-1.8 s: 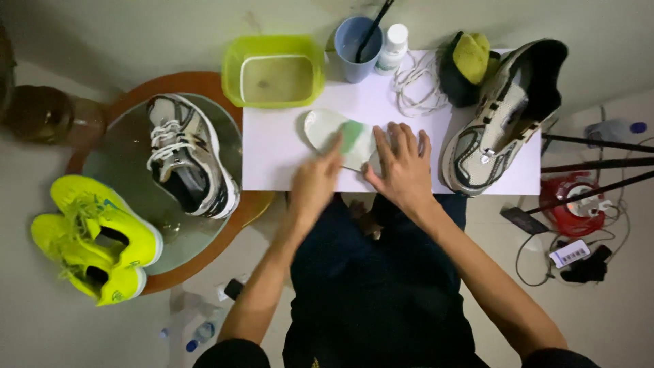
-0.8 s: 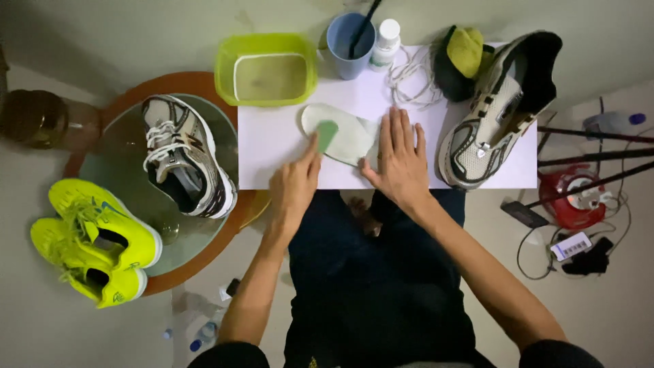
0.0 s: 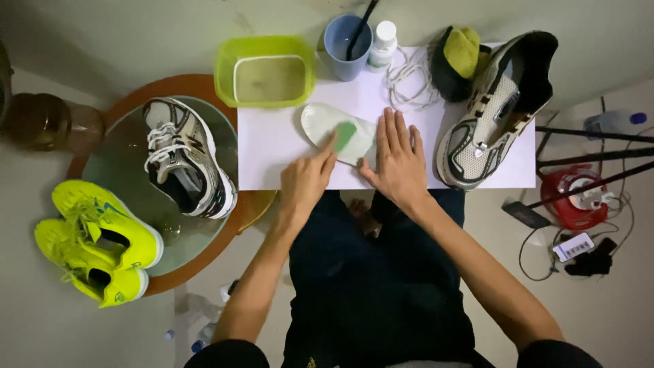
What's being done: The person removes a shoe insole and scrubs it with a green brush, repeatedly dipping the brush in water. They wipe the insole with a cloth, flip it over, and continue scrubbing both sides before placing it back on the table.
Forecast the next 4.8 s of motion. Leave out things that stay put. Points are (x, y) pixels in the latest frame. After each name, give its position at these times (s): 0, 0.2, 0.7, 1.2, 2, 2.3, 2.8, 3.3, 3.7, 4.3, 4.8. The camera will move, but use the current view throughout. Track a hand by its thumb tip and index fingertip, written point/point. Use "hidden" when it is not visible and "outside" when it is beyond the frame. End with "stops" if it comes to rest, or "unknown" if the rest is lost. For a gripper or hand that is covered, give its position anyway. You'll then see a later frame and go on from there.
green scrub brush: (337, 143) (356, 148) (331, 150) (314, 123) (312, 122) (311, 124) (316, 112) (343, 145) (360, 146) (368, 135) (343, 160)
left hand: (335, 157)/(338, 132) (352, 163)/(356, 137) (327, 167)/(331, 142) (313, 135)/(316, 112) (312, 134)/(313, 108) (309, 138)/(311, 114) (319, 126)/(316, 100) (341, 157)/(343, 133) (357, 159)/(361, 134) (366, 148)/(369, 120) (342, 175)/(344, 149)
right hand: (362, 159)/(379, 117) (363, 159)/(381, 117) (362, 159)/(379, 118) (364, 156)/(381, 116) (363, 155)/(380, 117) (363, 155)/(378, 118) (363, 155)/(378, 117) (366, 155)/(379, 118) (365, 157)/(380, 118) (366, 151)/(382, 140) (366, 155)/(386, 141)

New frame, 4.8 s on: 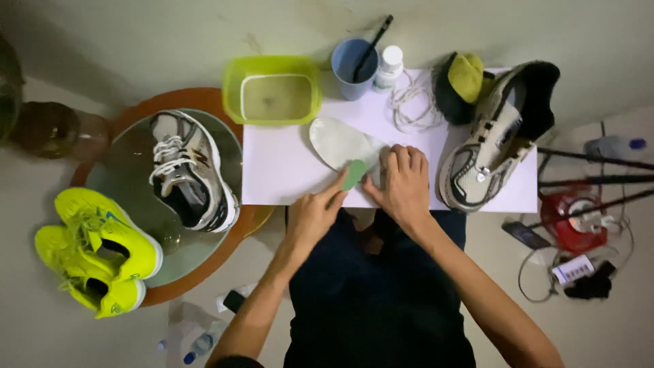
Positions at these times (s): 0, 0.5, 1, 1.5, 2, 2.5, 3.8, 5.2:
grey shoe insole: (368, 159) (369, 160) (369, 160) (371, 161) (370, 161) (366, 168) (369, 173) (365, 167)
green scrub brush: (346, 181) (318, 167) (319, 157) (309, 163) (259, 104) (269, 100) stops
yellow-green and black cloth: (462, 87) (462, 87) (462, 87) (462, 87) (462, 87) (462, 87) (511, 21) (297, 157)
left hand: (345, 195)/(348, 170) (319, 180)/(321, 158) (317, 168)/(318, 143) (307, 176)/(307, 154) (263, 116)/(256, 103) (274, 116)/(262, 96) (345, 127)/(349, 105) (307, 164)/(305, 150)
right hand: (369, 176)/(389, 163) (370, 176)/(389, 163) (370, 175)/(390, 164) (373, 176)/(391, 166) (372, 175)/(388, 164) (372, 181)/(383, 173) (508, 42)/(535, 5) (388, 165)/(390, 161)

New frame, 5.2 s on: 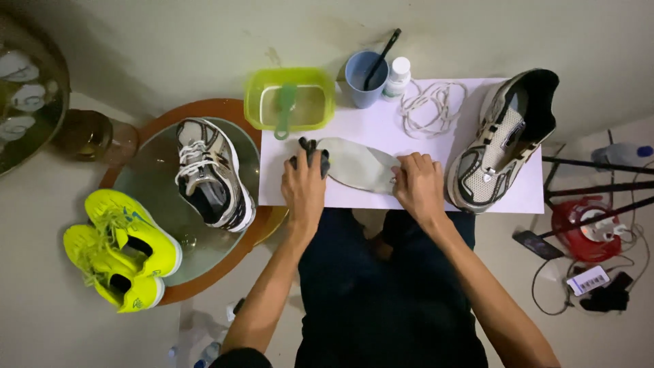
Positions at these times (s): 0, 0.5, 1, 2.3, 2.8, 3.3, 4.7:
grey shoe insole: (374, 170) (373, 168) (373, 170) (374, 172) (371, 168) (375, 174) (352, 144)
yellow-green and black cloth: (310, 160) (372, 150) (315, 157) (387, 172) (414, 122) (457, 74) (446, 102)
left hand: (319, 167)/(317, 153) (379, 168)/(384, 142) (318, 163)/(319, 155) (390, 192)/(398, 169) (399, 117)/(404, 80) (378, 160)/(380, 160) (341, 155)/(340, 147)
right hand: (396, 167)/(398, 163) (392, 168)/(394, 164) (394, 168)/(397, 171) (401, 182)/(395, 159) (401, 131)/(427, 81) (455, 89)/(441, 73) (391, 134)/(383, 142)

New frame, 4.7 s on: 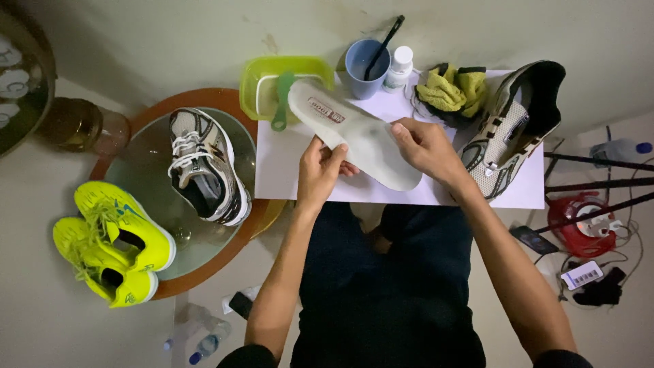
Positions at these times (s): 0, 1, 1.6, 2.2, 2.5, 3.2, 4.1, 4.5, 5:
grey shoe insole: (355, 135) (379, 153) (377, 160) stops
green scrub brush: (283, 99) (283, 99) (282, 96) (291, 90) (293, 94) (355, 168) (337, 152) (350, 158) (330, 169)
left hand: (343, 147)/(342, 138) (309, 148)/(314, 147) (286, 103)/(279, 110) (283, 103)/(291, 99) (286, 108)/(287, 86) (351, 181)/(352, 169) (336, 171)/(336, 163) (345, 179)/(345, 161) (320, 187)/(324, 174)
right hand: (394, 126)/(386, 134) (404, 144)/(407, 140) (369, 166)/(365, 147) (370, 173)/(367, 141) (369, 174)/(366, 142) (370, 177)/(377, 144) (365, 175)/(376, 144) (367, 177)/(376, 145) (369, 178)/(378, 147)

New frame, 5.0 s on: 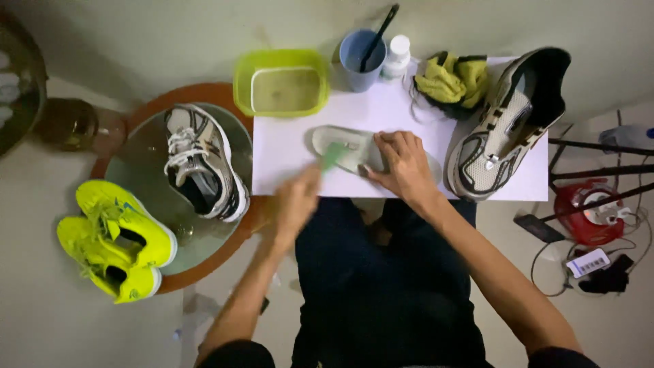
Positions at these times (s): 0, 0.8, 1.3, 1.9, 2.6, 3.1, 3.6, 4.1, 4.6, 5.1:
green scrub brush: (326, 164) (320, 157) (347, 150) (322, 134) (343, 142) (324, 134) (349, 144) (322, 135) (330, 150) (344, 153)
left hand: (317, 182)/(321, 169) (318, 176)/(318, 160) (337, 170)/(339, 157) (309, 141)/(318, 138) (325, 150)/(337, 146) (302, 153)/(318, 141) (330, 155)/(345, 150) (302, 152)/(319, 135) (308, 167)/(326, 160) (321, 160)/(338, 157)
right hand: (367, 171)/(375, 139) (365, 168)/(374, 138) (366, 168)/(379, 150) (372, 161)/(380, 151) (379, 169)/(392, 140) stops

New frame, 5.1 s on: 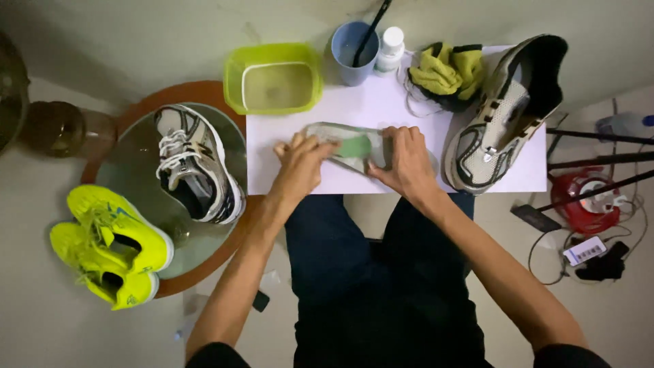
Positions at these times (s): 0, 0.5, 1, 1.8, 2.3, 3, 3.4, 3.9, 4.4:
grey shoe insole: (370, 150) (371, 150) (371, 150) (370, 148) (372, 150) (369, 175) (368, 186) (372, 180) (370, 180)
green scrub brush: (341, 149) (324, 133) (312, 135) (297, 143) (307, 154) (316, 153) (340, 151) (355, 145) (356, 142)
left hand: (318, 158)/(335, 154) (301, 144)/(318, 141) (291, 145)/(306, 142) (275, 160)/(289, 156) (290, 167)/(301, 164) (318, 168)/(309, 151) (336, 162)/(335, 156) (353, 155)/(352, 149) (356, 152)/(351, 137)
right hand: (369, 167)/(385, 136) (371, 162)/(386, 136) (370, 164)/(385, 135) (370, 164)/(386, 135) (367, 160)/(384, 132) (377, 171)/(384, 165) (369, 156)/(368, 153) (380, 153)/(380, 147) (380, 154)/(382, 150)

